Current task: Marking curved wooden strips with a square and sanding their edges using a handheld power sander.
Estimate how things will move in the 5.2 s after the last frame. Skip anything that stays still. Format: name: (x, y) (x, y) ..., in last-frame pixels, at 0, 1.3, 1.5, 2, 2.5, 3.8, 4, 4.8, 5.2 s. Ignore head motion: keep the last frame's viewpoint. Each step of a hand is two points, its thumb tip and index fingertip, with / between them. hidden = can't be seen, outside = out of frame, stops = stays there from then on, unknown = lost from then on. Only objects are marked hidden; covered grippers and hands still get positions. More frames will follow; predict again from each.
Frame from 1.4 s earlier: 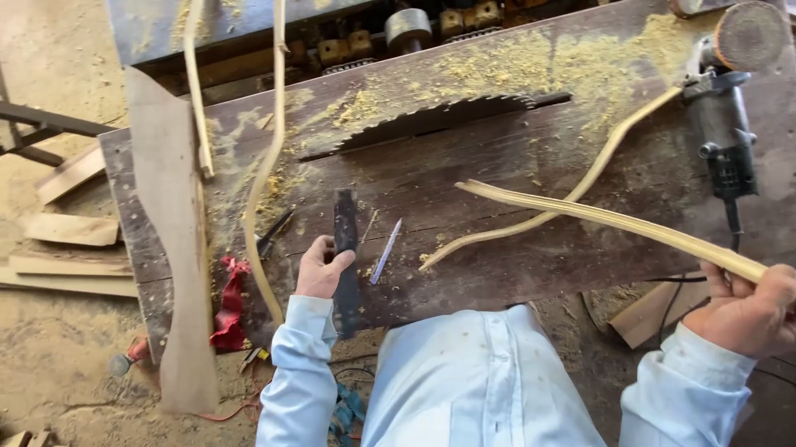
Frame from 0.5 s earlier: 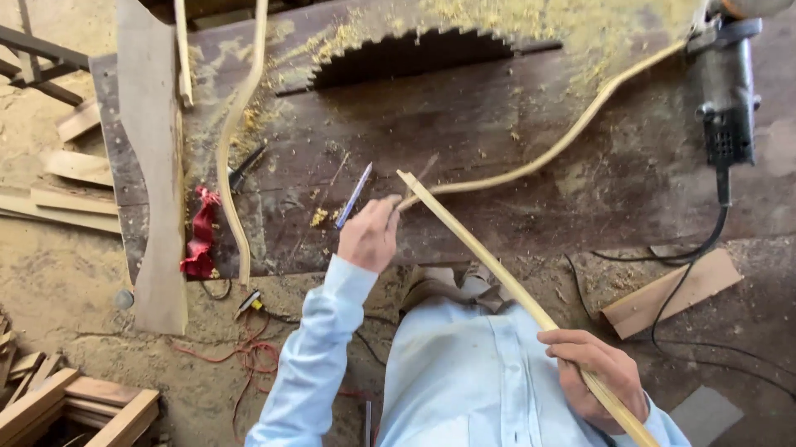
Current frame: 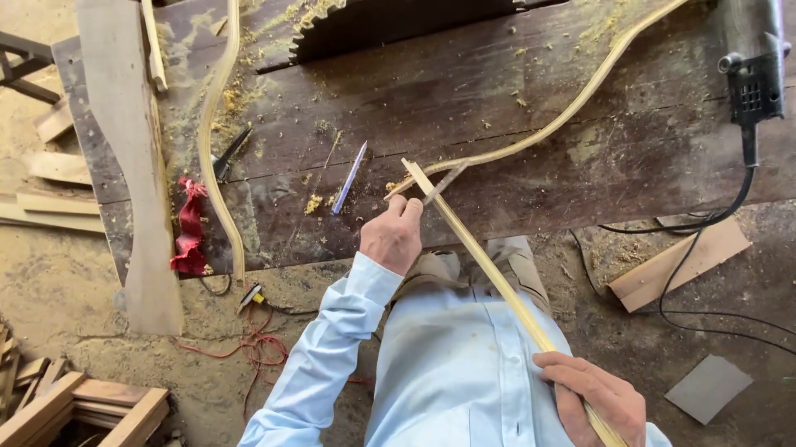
curved wooden strip: (522, 313) (509, 302) stops
flat dark metal blade: (417, 207) (455, 280) (446, 243) (454, 285) (449, 281) (406, 184) (418, 207) (448, 279) (436, 235)
left hand: (413, 208)/(414, 214) (466, 294)/(469, 284) (428, 250)/(439, 248) (454, 300)/(462, 294) (452, 294)/(461, 286) (406, 183)/(399, 199) (425, 204)/(415, 213) (454, 288)/(470, 276) (434, 235)/(433, 240)
right hand: (557, 378)/(544, 378) (540, 371)/(527, 367) (542, 372)/(528, 366) (544, 367)/(529, 363) (547, 365)/(530, 362) (547, 365)/(533, 363) (551, 363)/(534, 361) (549, 367)/(533, 363) (543, 362)/(529, 359)

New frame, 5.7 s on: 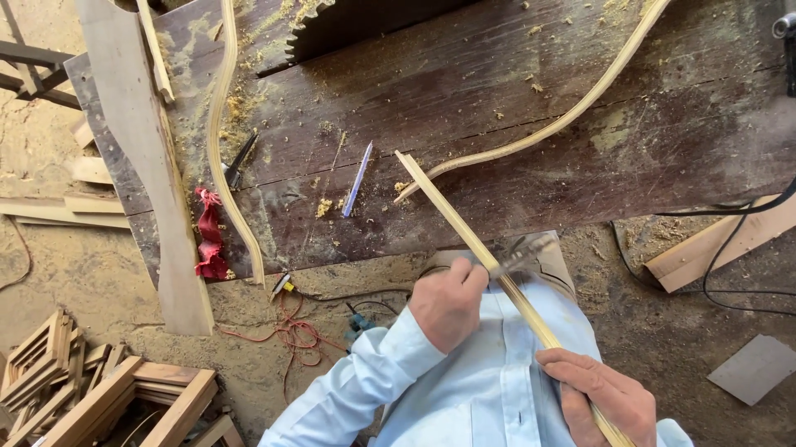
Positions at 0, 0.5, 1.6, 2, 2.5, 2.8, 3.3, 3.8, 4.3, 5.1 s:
curved wooden strip: (522, 305) (522, 304) (517, 303) (518, 301) (544, 261) (654, 278) (751, 196) (753, 193) (757, 187) (745, 174)
flat dark metal blade: (475, 283) (458, 260) (423, 231) (440, 244) (305, 219) (392, 262) (530, 290) (583, 221) (557, 274) (541, 322)
left hand: (472, 279)/(470, 292) (461, 254)/(455, 268) (426, 234)/(428, 236) (447, 239)/(438, 251) (346, 232)/(314, 212) (424, 276)/(416, 262) (561, 302)/(564, 293) (635, 244)/(656, 234) (601, 288)/(612, 277) (568, 336)/(578, 336)
right hand: (563, 376)/(544, 372) (561, 376)/(546, 372) (557, 374)/(540, 368) (559, 369)/(541, 366) outside/(697, 438) (781, 300)/(793, 316) outside outside outside outside

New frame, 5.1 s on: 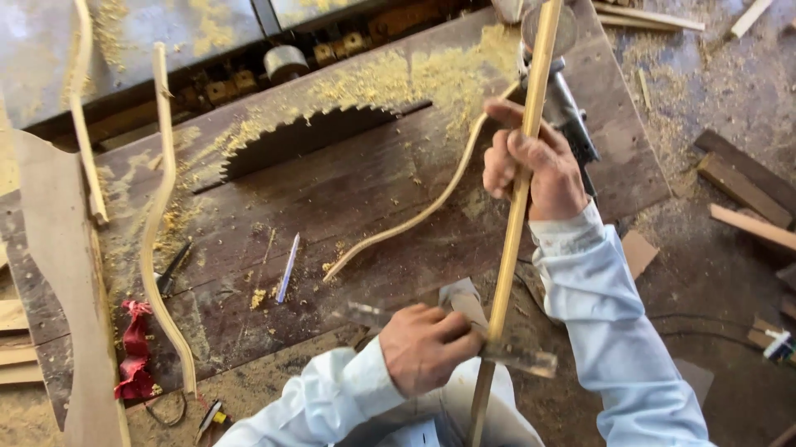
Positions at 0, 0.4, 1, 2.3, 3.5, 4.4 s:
curved wooden strip: (517, 205) (470, 255) (502, 350) (497, 364) (486, 369) (478, 371)
flat dark metal blade: (448, 339) (355, 258) (403, 273) (412, 287) (423, 292) (444, 365)
left hand: (468, 345)/(475, 343) (361, 261)/(367, 256) (405, 269)/(408, 273) (420, 279)/(422, 281) (436, 287)/(429, 295) (455, 372)/(462, 361)
right hand: (513, 133)/(484, 107) (455, 239)/(438, 234) (507, 358)/(488, 356) (498, 365)/(479, 355) (484, 370)/(467, 358) (472, 370)/(482, 384)

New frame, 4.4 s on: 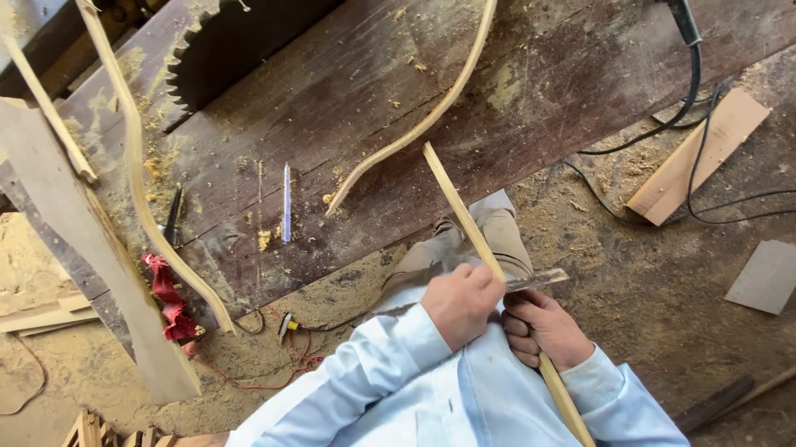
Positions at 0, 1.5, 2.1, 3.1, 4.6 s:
curved wooden strip: (512, 298) (518, 293) (519, 294) (595, 130) (268, 122)
flat dark metal blade: (473, 294) (478, 284) (452, 241) (227, 212) (219, 253)
handheld power sander: (679, 7) (679, 7) (679, 7) (679, 7) outside
left hand: (485, 301)/(493, 289) (492, 291)/(500, 278) (463, 239)/(462, 237) (234, 214)/(213, 204) (427, 151)/(409, 124)
right hand: (505, 298)/(518, 312) (510, 296)/(522, 304) (514, 299)/(499, 285) (631, 187)/(572, 175) outside

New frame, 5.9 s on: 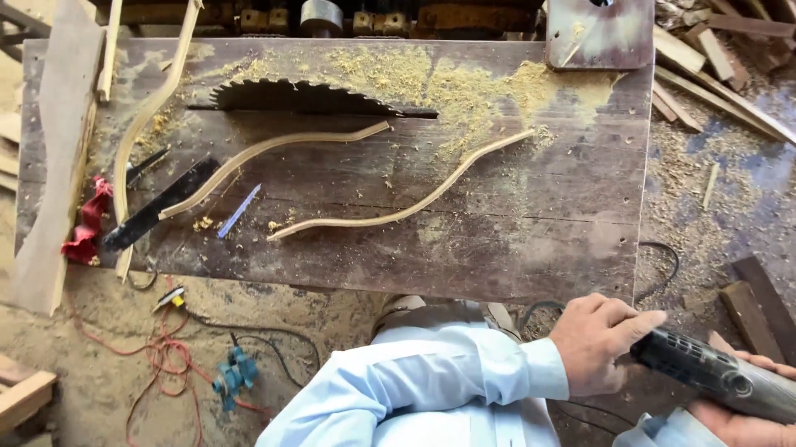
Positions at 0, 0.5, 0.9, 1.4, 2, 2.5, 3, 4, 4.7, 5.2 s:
curved wooden strip: (420, 205) (420, 205) (478, 229) (580, 238) (567, 247) (556, 254) (546, 257) (541, 271) (537, 277) (532, 278)
handheld power sander: (734, 376) (771, 396) outside outside outside (773, 338) (689, 281) (697, 275) (687, 279) (749, 304)
left hand: (645, 365)/(661, 315) (510, 250)/(507, 241) (479, 232)/(484, 221) (611, 220)/(614, 215) (535, 264)/(532, 258) (507, 253)/(508, 243) (496, 241)/(507, 222) (503, 244)/(513, 227) (499, 245)/(511, 228) (492, 245)/(504, 227)
right hand: outside/(784, 354) outside outside/(792, 412) outside outside (740, 343)/(746, 338) (665, 305)/(675, 299) (667, 294)/(685, 295) (668, 303)/(671, 293) (723, 326)/(727, 324)

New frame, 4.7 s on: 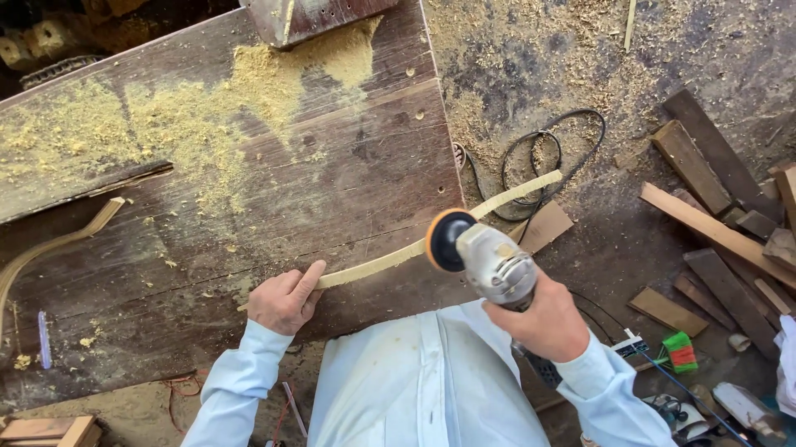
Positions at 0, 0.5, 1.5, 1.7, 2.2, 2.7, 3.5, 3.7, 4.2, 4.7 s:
curved wooden strip: (410, 251) (406, 254) (395, 257) (371, 273) (345, 280) stops
handheld power sander: (504, 273) (571, 279) (550, 274) (574, 274) (506, 276) (520, 263) (518, 262) (510, 260) (464, 275) (493, 260)
left hand: (318, 281)/(321, 262) (310, 285)/(311, 266) (294, 294)/(300, 271) (274, 306)/(274, 287) (235, 310)/(239, 292) (239, 307)/(242, 288) (239, 303)/(243, 285) (236, 309)/(247, 287) stops
right hand: (488, 305)/(503, 277) (548, 309)/(561, 293) (522, 300)/(544, 282) (547, 303)/(578, 283) (490, 305)/(516, 283) (500, 292)/(534, 275) (500, 291)/(535, 273) (493, 282)/(528, 281) (457, 308)/(484, 292) (477, 286)/(520, 280)

